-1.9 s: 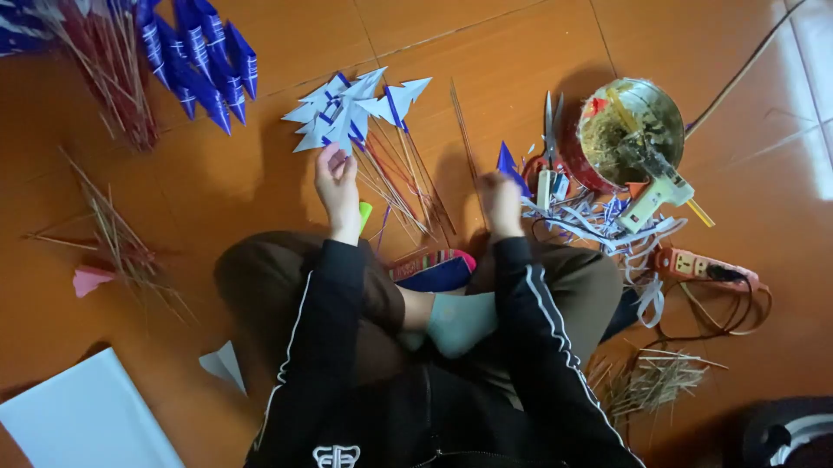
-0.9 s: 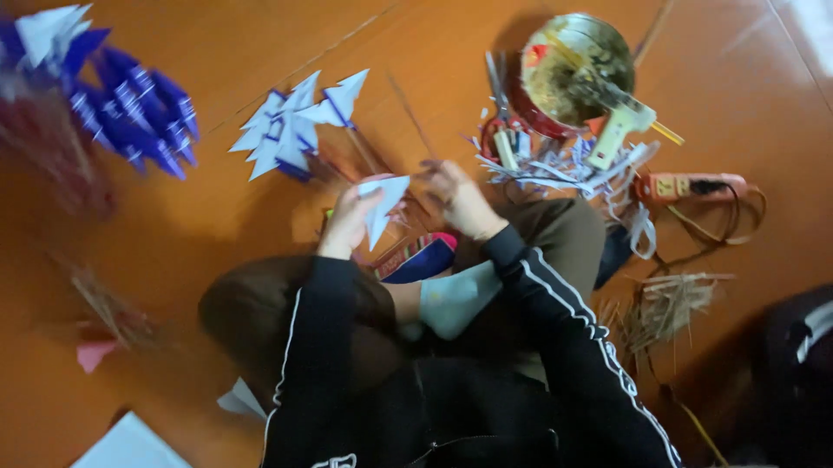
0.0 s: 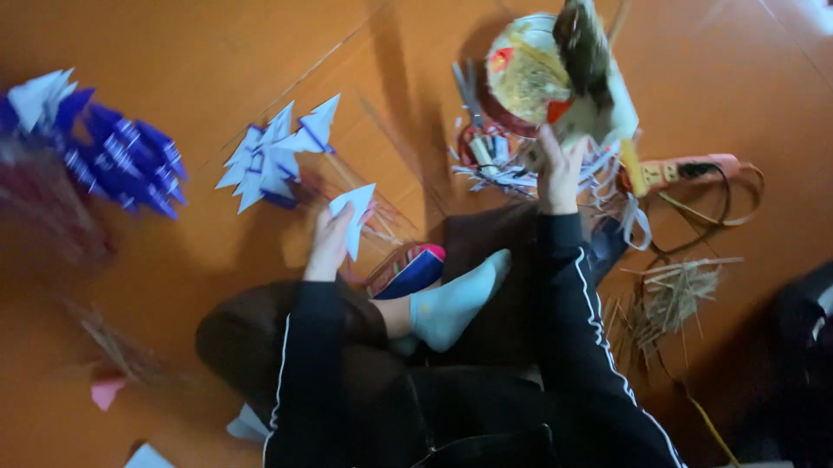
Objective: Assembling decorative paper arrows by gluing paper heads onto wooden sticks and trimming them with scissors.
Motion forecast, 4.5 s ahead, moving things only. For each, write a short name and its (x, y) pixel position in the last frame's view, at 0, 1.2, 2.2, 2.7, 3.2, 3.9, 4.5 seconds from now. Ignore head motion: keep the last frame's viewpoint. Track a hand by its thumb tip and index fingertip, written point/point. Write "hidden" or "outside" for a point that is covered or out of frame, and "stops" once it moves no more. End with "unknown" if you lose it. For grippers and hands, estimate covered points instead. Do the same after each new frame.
white hot glue gun: (601, 97) (408, 227) (451, 178) (587, 105) (594, 116) stops
white and blue paper arrowhead: (353, 213) (348, 208) (336, 212) (335, 213) (338, 211) (346, 207) (342, 216)
thin wooden stick: (393, 146) (393, 146) (393, 146) (393, 146) (393, 146) (398, 139) (382, 166)
left hand: (352, 202)/(357, 197) (352, 212)/(351, 200) (334, 206)/(336, 193) (335, 207)/(334, 197) (340, 202)/(344, 197) (344, 202)/(346, 193) (341, 209)/(344, 199)
right hand: (549, 134)/(560, 123) (398, 258)/(400, 230) (439, 211)/(447, 203) (577, 103)/(576, 124) (417, 169)/(414, 168) (423, 175)/(430, 176) (426, 178)/(412, 176)

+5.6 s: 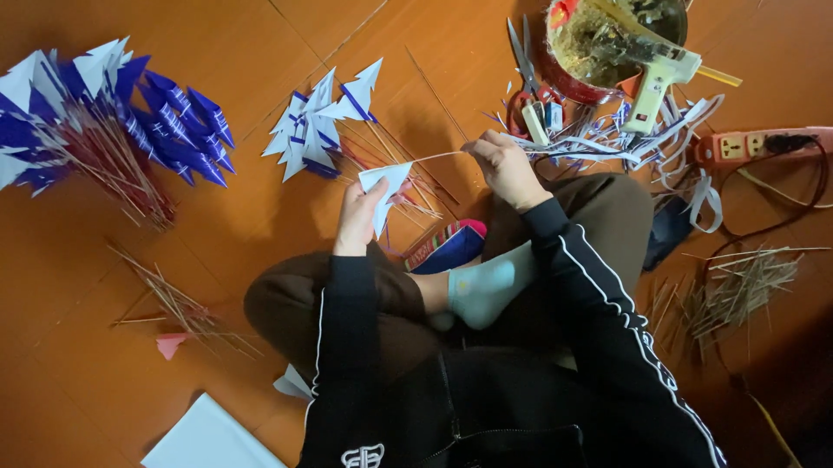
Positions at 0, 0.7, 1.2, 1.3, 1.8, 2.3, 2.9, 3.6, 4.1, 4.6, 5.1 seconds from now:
white and blue paper arrowhead: (385, 187) (386, 190) (398, 198) (400, 198) (411, 212) (415, 212) (419, 211) (349, 181) (318, 120) hidden hidden
thin wooden stick: (445, 155) (441, 166) (466, 186) (469, 185) (471, 197) (476, 205) (477, 205) (432, 161) hidden hidden hidden
bunch of paper arrows on sticks: (332, 140) (332, 140) (332, 140) (332, 140) (332, 140) (332, 140) (332, 140) (332, 140) (346, 132) (365, 104) (381, 86)
left hand: (395, 172)/(396, 172) (394, 171)/(397, 174) (409, 191)/(412, 181) (411, 193)/(408, 178) (412, 187)/(406, 185) (414, 195)/(410, 192) (416, 195)/(415, 192) (320, 183)/(320, 166) (296, 183)/(294, 170) (335, 166)/(338, 157) (400, 186)/(401, 180)
right hand: (471, 148)/(468, 155) (465, 163)/(462, 163) (431, 184)/(427, 189) (437, 181)/(431, 184) (432, 190)/(431, 182) (430, 188)/(431, 183) (421, 193)/(433, 194) (472, 165)/(475, 161) (411, 174)/(423, 137) (432, 160)/(437, 148) (426, 160)/(439, 152)

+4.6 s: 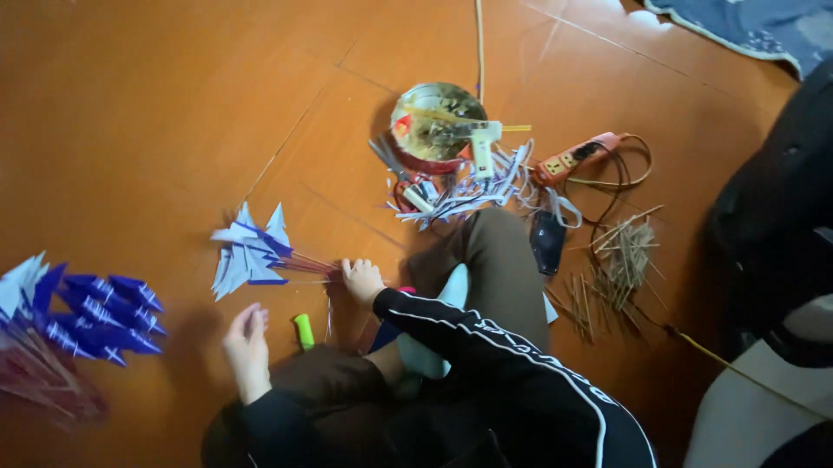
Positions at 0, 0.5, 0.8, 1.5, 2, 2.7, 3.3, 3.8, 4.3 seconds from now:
bunch of paper arrows on sticks: (271, 254) (280, 234) (227, 265) (284, 328) (273, 238) (193, 235) outside outside hidden
left hand: (258, 316)/(258, 307) (328, 308)/(326, 302) (340, 285)/(295, 266) (354, 273)/(338, 270) (336, 288)/(340, 286) (261, 295)/(267, 296) (14, 430)/outside (57, 407)/(10, 439) (79, 464)/outside
right hand: (348, 274)/(348, 262) (344, 276)/(352, 264) (324, 295)/(319, 281) (322, 308)/(325, 303) (348, 289)/(349, 286) (323, 333)/(301, 315) (324, 288)/(317, 281) (323, 294)/(314, 284) (315, 296)/(309, 286)

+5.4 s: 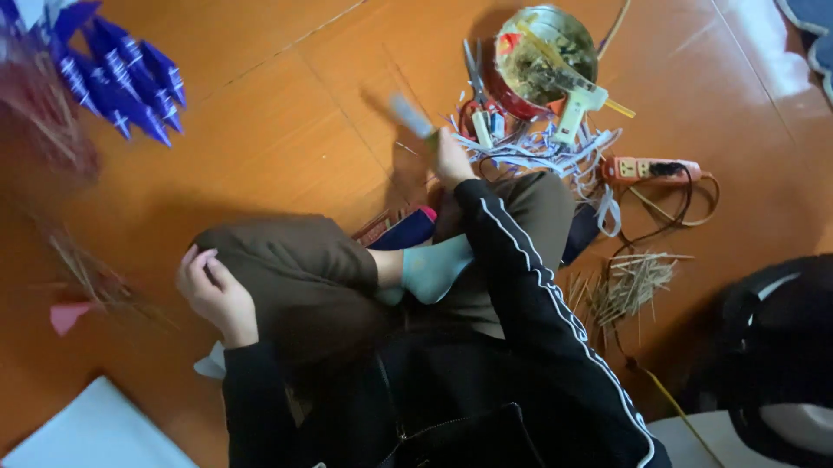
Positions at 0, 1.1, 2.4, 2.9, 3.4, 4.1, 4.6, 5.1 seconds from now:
knife with green handle: (424, 130) (456, 120) (437, 199) stops
folded blue paper piece with white back: (211, 363) (211, 363) (394, 161) (387, 164) (395, 168) (385, 184) (398, 167) (392, 154)
left hand: (211, 257)/(214, 250) (240, 351)/(213, 370) (385, 185)/(394, 167) (382, 164)/(377, 164) (379, 173)/(379, 177) (384, 179)/(375, 172) (380, 174)/(377, 157) (378, 175)/(377, 180)
right hand: (436, 153)/(436, 136) (445, 130)/(450, 127) (403, 162)/(408, 168) (393, 180)/(396, 142) (410, 164)/(410, 161) (388, 186)/(392, 182) (390, 182)/(399, 175) (389, 177)/(397, 151)

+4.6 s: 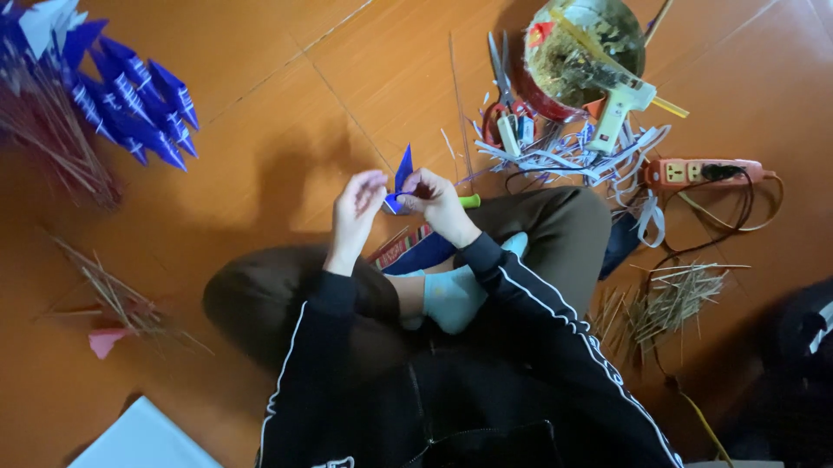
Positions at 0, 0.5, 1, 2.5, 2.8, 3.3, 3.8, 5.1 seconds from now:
folded blue paper piece with white back: (400, 182) (393, 168) (388, 168) (418, 182) (426, 179) (382, 172) (287, 116) (176, 102)
small white stapler: (508, 135) (508, 135) (517, 131) (418, 198) (420, 198) (485, 137) (503, 151) (503, 151)
left hand: (383, 191)/(378, 174) (383, 190)/(383, 194) (382, 185)/(382, 190) (393, 196)/(396, 195) (396, 202)/(404, 183) (372, 195)/(368, 196) (309, 164)/(290, 160) (262, 165)/(242, 157)
right hand: (393, 198)/(402, 190) (391, 193)/(397, 167) (502, 126)/(518, 122) (404, 219)/(406, 198) (400, 201)/(403, 191) (468, 140)/(479, 138) (297, 132)/(296, 136) (267, 146)/(269, 128)

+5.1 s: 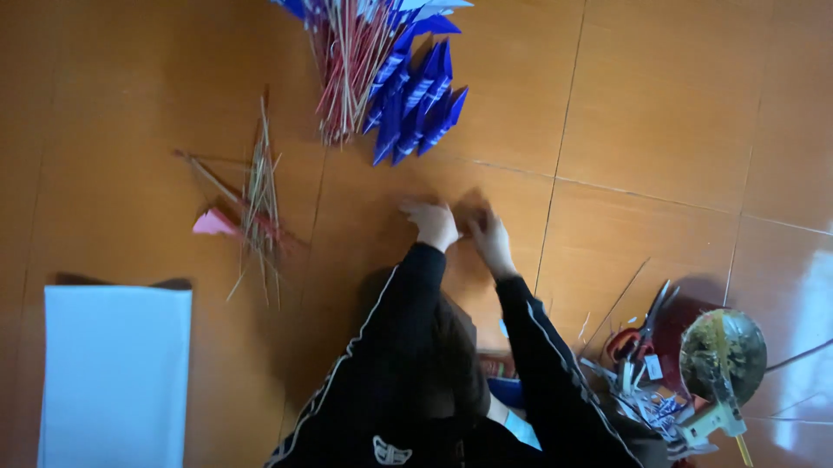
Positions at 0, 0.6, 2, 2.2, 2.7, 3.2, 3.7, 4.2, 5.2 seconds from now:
knife with green handle: (504, 329) (552, 325) (597, 359) (604, 376) stops
bundle of red-ended wooden sticks: hidden outside (291, 435) (278, 428) (261, 393) (320, 439) (646, 364) (661, 364) (660, 349)
left hand: (448, 228)/(434, 206) (398, 226)/(386, 211) (299, 419)/(297, 417) (299, 410)/(295, 409) (269, 393)/(266, 406) (334, 236)/(339, 226) (588, 337)/(591, 306) (575, 359)/(575, 346) (557, 334)/(550, 333)
right hand: (468, 222)/(479, 211) (548, 366)/(560, 340) (565, 359)/(573, 352) (565, 360)/(573, 351) (554, 358)/(561, 348) (551, 373)/(551, 359) (516, 338)/(565, 309) (540, 341)/(537, 331) (552, 345)/(545, 339)

